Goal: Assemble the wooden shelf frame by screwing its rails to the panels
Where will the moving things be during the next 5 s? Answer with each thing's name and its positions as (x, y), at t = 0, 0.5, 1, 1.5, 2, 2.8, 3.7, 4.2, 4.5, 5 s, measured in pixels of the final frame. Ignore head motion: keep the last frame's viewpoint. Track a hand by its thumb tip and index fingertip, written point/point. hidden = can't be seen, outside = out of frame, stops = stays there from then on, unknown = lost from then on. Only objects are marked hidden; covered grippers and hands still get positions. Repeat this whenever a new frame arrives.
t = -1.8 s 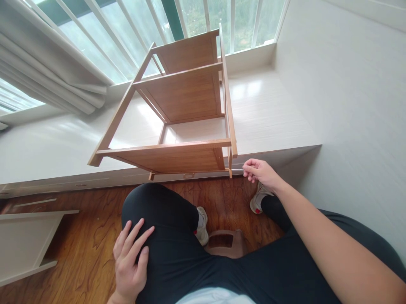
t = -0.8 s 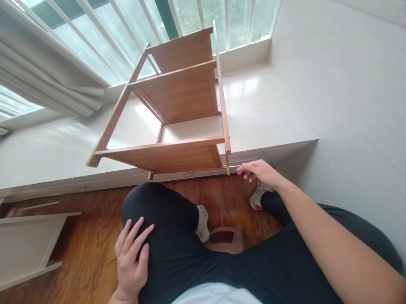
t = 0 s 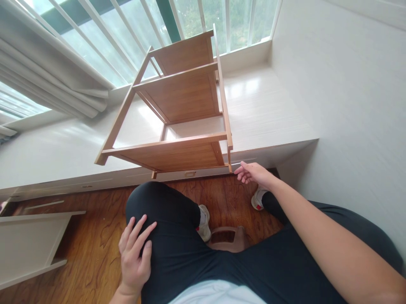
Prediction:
right hand: (238, 161)/(235, 174) (238, 160)/(243, 169) (239, 166)/(236, 164) (240, 168)/(237, 163) (242, 166)/(238, 165) (240, 164)/(239, 162) (243, 163)/(238, 164) (242, 162)/(238, 162) (242, 162)/(239, 164) (239, 163)/(243, 168)

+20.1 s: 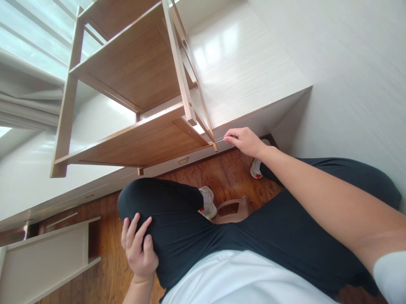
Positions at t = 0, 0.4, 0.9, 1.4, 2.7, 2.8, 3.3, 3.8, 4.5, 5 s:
right hand: (224, 139)/(226, 143) (222, 140)/(228, 145) (226, 141)/(227, 143) (226, 141)/(227, 144) (226, 139)/(227, 142) (226, 139)/(227, 142) (226, 138)/(226, 142) (224, 140)/(225, 144) (223, 141)/(223, 144) (226, 141)/(219, 134)

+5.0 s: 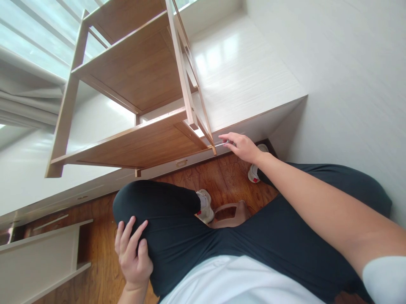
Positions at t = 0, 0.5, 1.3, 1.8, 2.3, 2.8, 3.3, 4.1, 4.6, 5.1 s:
right hand: (225, 145)/(218, 138) (225, 144)/(219, 144) (225, 142)/(221, 143) (223, 146)/(222, 145) (225, 145)/(218, 143) (225, 146)/(221, 148) (226, 144)/(219, 146) (225, 145)/(225, 152) (222, 146)/(223, 152) (221, 144)/(221, 150)

